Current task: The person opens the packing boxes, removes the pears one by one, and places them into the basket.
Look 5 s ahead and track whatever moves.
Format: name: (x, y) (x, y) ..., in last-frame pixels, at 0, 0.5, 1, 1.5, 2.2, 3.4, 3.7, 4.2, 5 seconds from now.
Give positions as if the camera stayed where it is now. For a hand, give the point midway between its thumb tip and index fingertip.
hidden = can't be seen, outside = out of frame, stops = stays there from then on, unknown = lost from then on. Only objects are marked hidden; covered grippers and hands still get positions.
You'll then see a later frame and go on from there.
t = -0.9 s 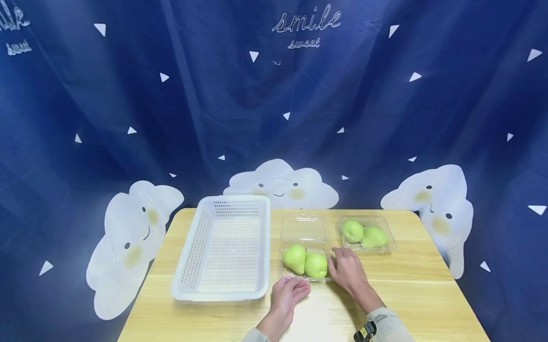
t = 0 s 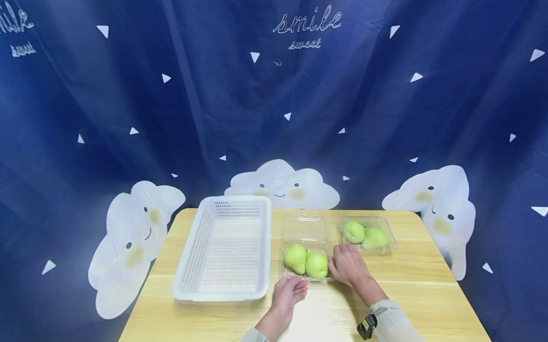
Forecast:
green pear: (296, 258) (296, 258) (296, 258) (299, 254) (303, 254) (303, 254) (303, 253) (302, 245) (293, 225)
left hand: (300, 280) (308, 289) (311, 278) (304, 255) (303, 251) (299, 257) (298, 256) (298, 244) (292, 225)

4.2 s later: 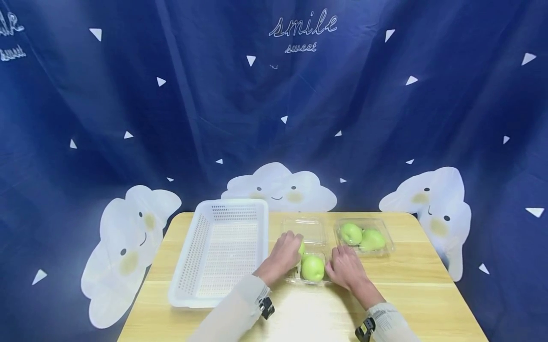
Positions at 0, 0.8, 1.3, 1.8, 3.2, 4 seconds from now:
green pear: (300, 248) (291, 229) (279, 217) (265, 216) (254, 226) (255, 230)
left hand: (296, 247) (289, 228) (277, 215) (262, 211) (250, 226) (254, 224)

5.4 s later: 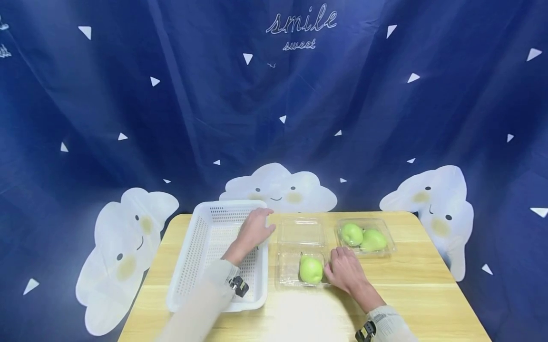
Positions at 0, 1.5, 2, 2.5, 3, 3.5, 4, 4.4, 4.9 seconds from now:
green pear: (311, 270) (315, 272) (316, 271) (316, 272) (315, 270) (313, 265) (312, 263) (308, 257) (300, 244)
left hand: (272, 219) (316, 266) (316, 268) (315, 271) (316, 269) (314, 263) (313, 260) (309, 254) (301, 239)

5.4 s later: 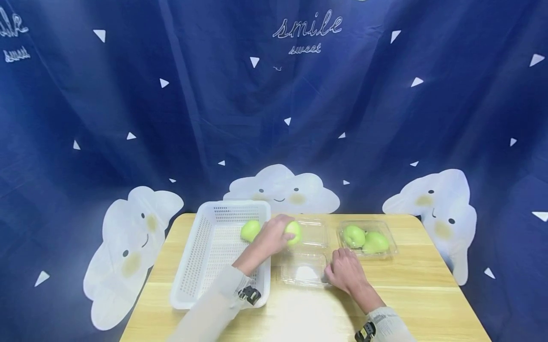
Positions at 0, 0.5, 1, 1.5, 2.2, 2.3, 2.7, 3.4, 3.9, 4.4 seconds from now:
green pear: (291, 233) (278, 223) (263, 220) (250, 221) (238, 229) (237, 231) (233, 237) stops
left hand: (293, 227) (278, 217) (263, 213) (249, 215) (236, 224) (235, 226) (230, 232) stops

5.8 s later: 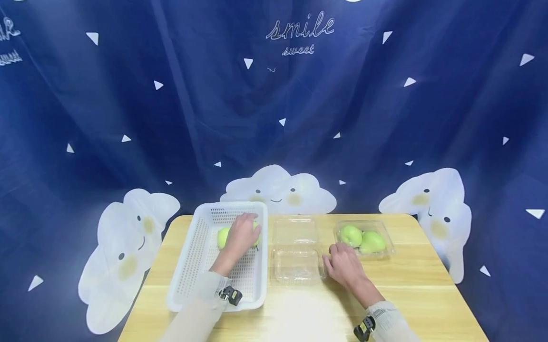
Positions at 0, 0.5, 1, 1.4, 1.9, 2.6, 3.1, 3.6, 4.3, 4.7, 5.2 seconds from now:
closed clear plastic box with two pears: (363, 239) (363, 239) (363, 239) (363, 239) (363, 239) (363, 239) (363, 239) (362, 239) (362, 244) (365, 249) (366, 257)
left hand: (256, 220) (273, 222) (291, 223) (304, 229) (317, 232) (332, 240) (335, 241) (337, 243) (337, 250) (338, 256) (339, 260)
right hand: (328, 257) (334, 251) (347, 244) (359, 240) (379, 237) (400, 238) (398, 241) (394, 243) (398, 251) (399, 257) (403, 265)

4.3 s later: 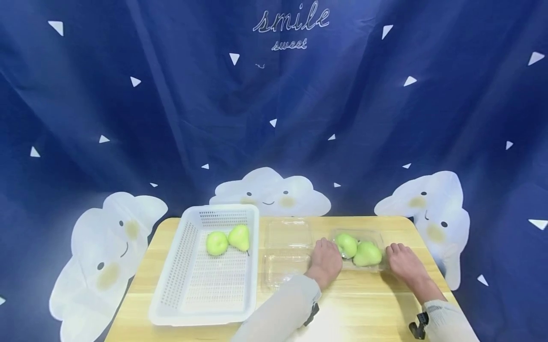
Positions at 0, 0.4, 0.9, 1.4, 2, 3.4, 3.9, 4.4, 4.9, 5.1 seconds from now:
closed clear plastic box with two pears: (357, 250) (360, 256) (361, 264) (360, 272) (357, 280) (349, 293) (350, 289) stops
left hand: (331, 255) (332, 261) (333, 266) (334, 271) (331, 279) (319, 304) (321, 301) (323, 303) (323, 301) (323, 299)
right hand: (393, 257) (395, 263) (399, 272) (399, 283) (396, 289) (388, 299) (387, 295) (385, 288) stops

